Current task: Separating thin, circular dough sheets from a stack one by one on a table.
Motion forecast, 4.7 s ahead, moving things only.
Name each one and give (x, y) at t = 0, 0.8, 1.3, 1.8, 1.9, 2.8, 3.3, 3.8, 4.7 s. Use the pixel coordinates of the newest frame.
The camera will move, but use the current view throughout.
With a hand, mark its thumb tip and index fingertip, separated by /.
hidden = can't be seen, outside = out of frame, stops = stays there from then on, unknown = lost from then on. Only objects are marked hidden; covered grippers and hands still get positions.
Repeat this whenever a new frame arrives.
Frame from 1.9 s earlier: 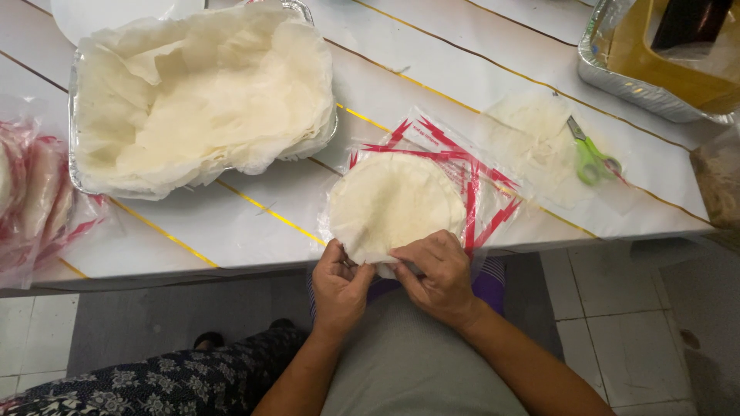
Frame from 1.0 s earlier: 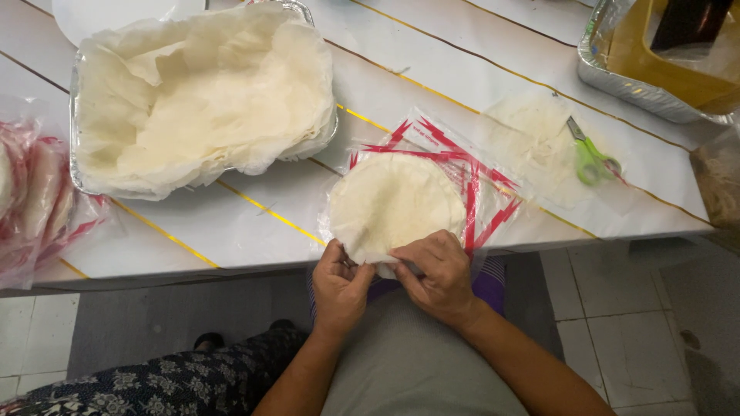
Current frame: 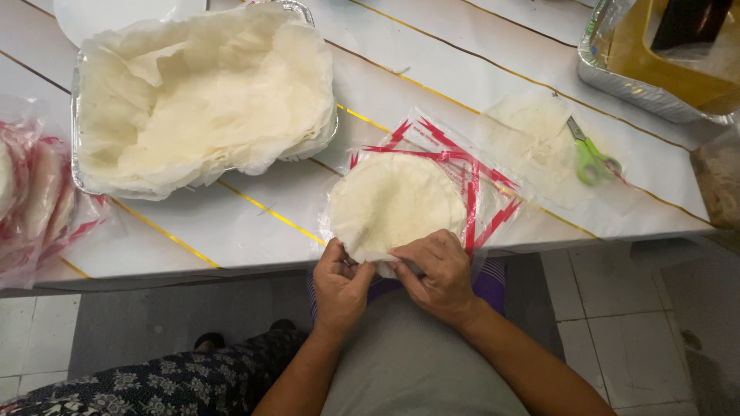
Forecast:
thin round dough sheet: (397, 206) (396, 206) (397, 206) (396, 204) (394, 202) (401, 215) (402, 218) (398, 221) (400, 196)
left hand: (372, 260)/(362, 241) (371, 259)/(360, 238) (371, 262)/(361, 241) (370, 257)/(366, 243) (371, 250)/(367, 235) (391, 162)/(387, 167) (393, 171)/(392, 178) (373, 180)/(377, 185) (381, 232)/(374, 212)
right hand: (392, 259)/(391, 251) (392, 259)/(391, 251) (392, 259)/(391, 251) (392, 253)/(388, 248) (387, 252)/(385, 248) (407, 174)/(406, 173) (404, 177)/(405, 168) (398, 176)/(394, 178) (390, 228)/(388, 226)

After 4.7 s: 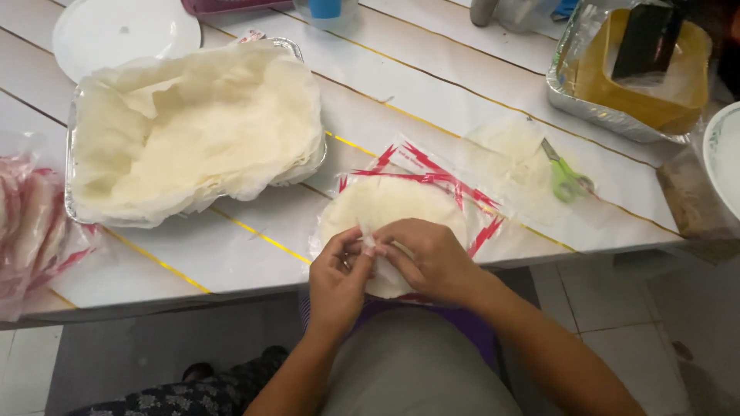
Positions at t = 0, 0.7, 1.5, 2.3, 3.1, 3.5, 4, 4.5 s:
thin round dough sheet: (387, 215) (389, 223) (389, 224) (388, 225) (388, 225) (388, 224) (389, 225) (389, 230)
left hand: (371, 250)/(363, 231) (371, 264)/(361, 246) (366, 265)/(360, 246) (363, 272)/(348, 250) (364, 268)/(346, 242) (365, 270)/(348, 245) (366, 266)/(349, 242) (354, 269)/(340, 244)
right hand: (378, 246)/(376, 244) (382, 255)/(383, 254) (379, 267)/(372, 250) (378, 262)/(374, 260) (380, 263)/(379, 263) (378, 257)/(378, 261) (378, 260)/(378, 263) (395, 286)/(399, 284)

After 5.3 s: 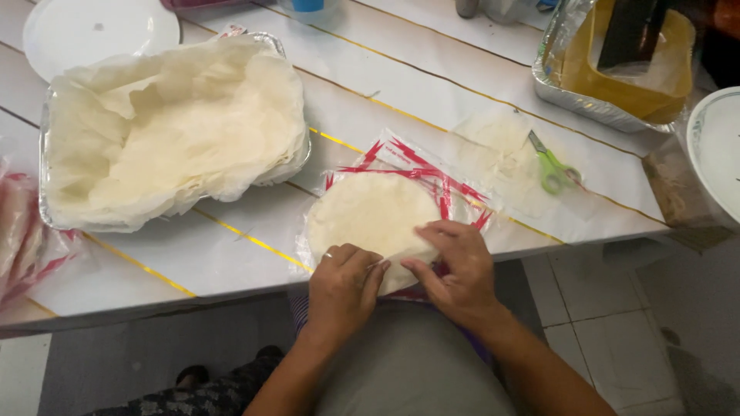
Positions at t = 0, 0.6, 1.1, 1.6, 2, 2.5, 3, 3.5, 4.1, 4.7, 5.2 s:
thin round dough sheet: (372, 223) (375, 218) (376, 213) (382, 209) (394, 222) (395, 223) (399, 218) (398, 224) (398, 225) (403, 230) (399, 232)
left hand: (386, 264)/(380, 263) (397, 260)/(393, 260) (396, 232)/(395, 235) (399, 223)/(394, 226) (380, 216)/(381, 224) (386, 219)/(384, 231) (391, 225)/(388, 239) (384, 226)/(381, 239) (383, 224)/(377, 235) (395, 216)/(395, 233) (383, 215)/(386, 234)
right hand: (405, 261)/(417, 231) (412, 251)/(421, 225) (408, 242)/(413, 221) (402, 229)/(398, 223) (410, 223)/(405, 222) (408, 228)/(405, 231) (407, 224)/(405, 227) (412, 219)/(412, 234) (406, 226)/(408, 239) (408, 220)/(411, 226) (416, 219)/(415, 234)

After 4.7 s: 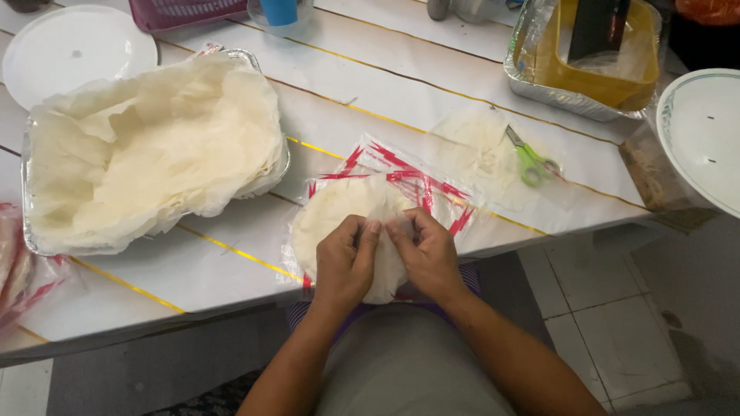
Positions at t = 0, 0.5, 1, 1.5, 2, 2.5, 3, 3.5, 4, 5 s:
thin round dough sheet: (384, 235) (381, 237) (379, 241) (379, 241) (377, 239) (377, 239) (380, 241) (371, 239) stops
left hand: (375, 222)/(376, 237) (363, 221)/(369, 239) (371, 217)/(369, 224) (367, 217)/(371, 234) (359, 217)/(364, 234) (353, 217)/(358, 234) (371, 225)/(367, 237) (349, 204)/(356, 220) (341, 207)/(351, 223) (350, 188)/(356, 201)
right hand: (389, 224)/(392, 230) (397, 223)/(398, 237) (383, 234)/(385, 245) (385, 225)/(387, 234) (391, 223)/(393, 234) (396, 221)/(398, 234) (383, 212)/(385, 220) (381, 212)/(383, 220) (395, 204)/(396, 216) (383, 216)/(385, 221)

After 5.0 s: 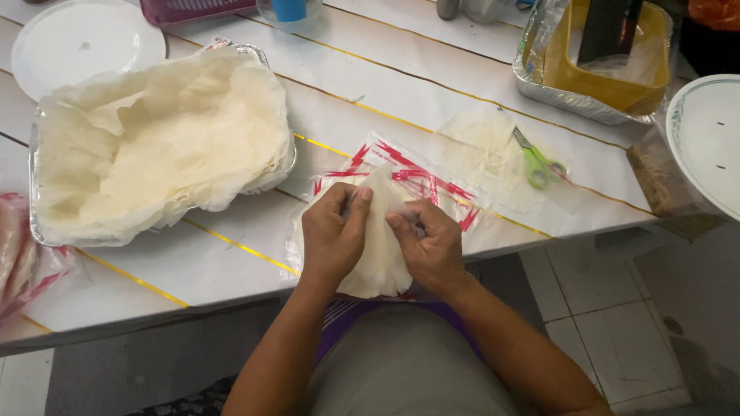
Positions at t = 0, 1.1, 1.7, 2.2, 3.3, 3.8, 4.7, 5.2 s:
thin round dough sheet: (378, 232) (383, 223) (379, 216) (372, 209) (373, 202) (373, 205) (376, 231) (380, 225)
left hand: (360, 185)/(366, 197) (346, 182)/(355, 201) (330, 180)/(342, 203) (343, 160)/(343, 178) (331, 169)/(334, 182) (333, 174)/(334, 189) (366, 175)/(359, 185) (349, 170)/(354, 187)
right hand: (392, 213)/(395, 218) (407, 173)/(408, 189) (413, 167)/(412, 182) (379, 186)/(389, 174) (401, 186)/(405, 194) (406, 193)/(412, 201) (382, 188)/(385, 193) (399, 170)/(400, 188)

